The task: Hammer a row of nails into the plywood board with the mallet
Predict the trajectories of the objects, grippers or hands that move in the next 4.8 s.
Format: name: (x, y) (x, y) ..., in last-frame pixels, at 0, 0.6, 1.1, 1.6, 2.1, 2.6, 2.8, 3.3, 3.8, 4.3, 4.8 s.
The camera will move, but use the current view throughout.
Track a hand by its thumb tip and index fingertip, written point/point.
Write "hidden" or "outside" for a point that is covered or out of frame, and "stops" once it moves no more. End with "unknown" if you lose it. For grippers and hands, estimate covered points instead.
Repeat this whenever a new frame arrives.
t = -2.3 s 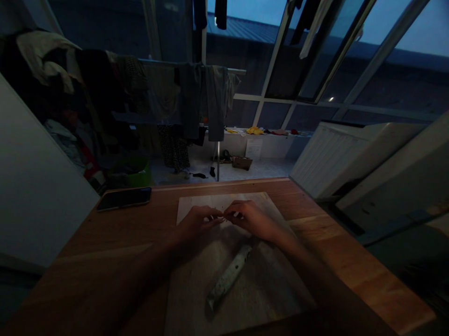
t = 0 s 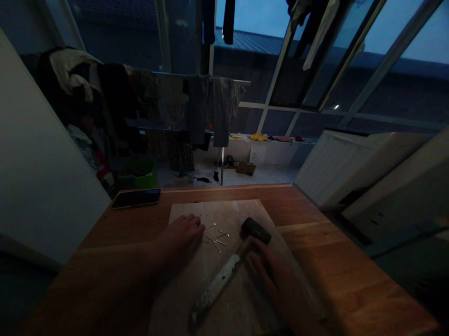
mallet with worn white handle: (233, 264) (275, 269) (274, 246) (271, 237) (274, 241) stops
small silver nail: hidden hidden hidden (241, 205) (250, 208) stops
left hand: (192, 234)/(201, 233) (200, 231)/(205, 231) (244, 253)/(250, 236) (242, 210)/(244, 206) (250, 209)/(252, 208) (250, 210)/(252, 211) (250, 211)/(251, 212) (249, 212)/(252, 209) (249, 213)/(252, 208) (249, 220)/(248, 213) (245, 240)/(241, 238)
right hand: (253, 256)/(248, 241) (262, 241)/(270, 242) (262, 225)/(262, 219) (257, 212)/(258, 215) (260, 214)/(260, 217) (261, 212)/(263, 217) (262, 211)/(264, 218) (263, 210)/(261, 213) (260, 213)/(259, 215) (263, 211)/(262, 213) (261, 211)/(264, 216)

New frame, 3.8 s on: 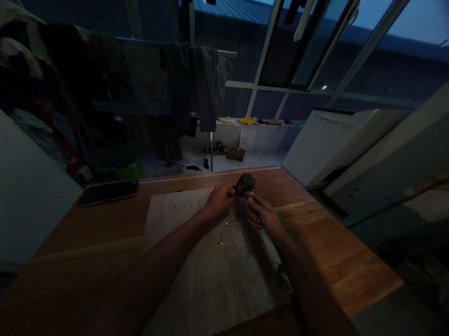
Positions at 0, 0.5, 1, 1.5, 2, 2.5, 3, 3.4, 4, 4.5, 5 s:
mallet with worn white handle: (262, 231) (263, 229) (262, 228) (262, 228) (257, 228) (254, 230) (252, 232) (254, 233) (257, 227) (258, 224) (247, 226)
left hand: (236, 199)/(239, 194) (236, 206)/(234, 199) (232, 227)/(228, 225) (226, 197)/(227, 196) (226, 196)/(228, 195) (225, 199)/(230, 194) (226, 200)/(230, 193) (226, 201)/(229, 192) (226, 224)/(225, 222) (218, 196)/(219, 194) (218, 197)/(218, 197)
right hand: (245, 198)/(245, 200) (249, 196)/(249, 199) (247, 196)/(251, 201) (247, 197)/(250, 200) (243, 200)/(242, 199) (241, 200)/(239, 210) (237, 203)/(237, 211) (237, 203)/(238, 212) (246, 197)/(248, 207) (241, 190)/(244, 204) (234, 196)/(236, 200)

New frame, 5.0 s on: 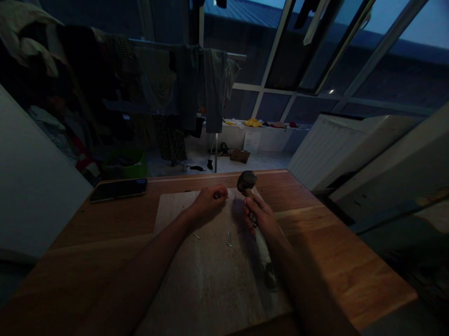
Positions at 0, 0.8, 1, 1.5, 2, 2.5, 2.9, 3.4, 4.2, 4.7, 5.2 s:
mallet with worn white handle: (257, 229) (253, 234) (253, 234) (252, 236) (251, 235) (254, 231) (266, 225) (265, 225) (244, 235) (241, 238) (250, 232)
small silver nail: hidden hidden hidden hidden hidden hidden hidden (230, 202) (217, 196) (214, 199) (218, 201)
left hand: (226, 198)/(226, 198) (225, 201)/(229, 197) (225, 200)/(229, 197) (226, 201)/(229, 194) (227, 202)/(229, 191) (228, 201)/(228, 189) (243, 232)/(249, 225) (227, 208)/(232, 208) (216, 201)/(221, 196) (216, 202)/(220, 196) (217, 202)/(219, 190)
right hand: (245, 198)/(245, 202) (238, 204)/(235, 207) (237, 204)/(233, 203) (235, 205)/(230, 203) (235, 205)/(232, 206) (240, 201)/(237, 201) (260, 191)/(260, 207) (261, 192)/(260, 206) (229, 203)/(227, 206) (225, 208)/(222, 208) (236, 200)/(232, 200)

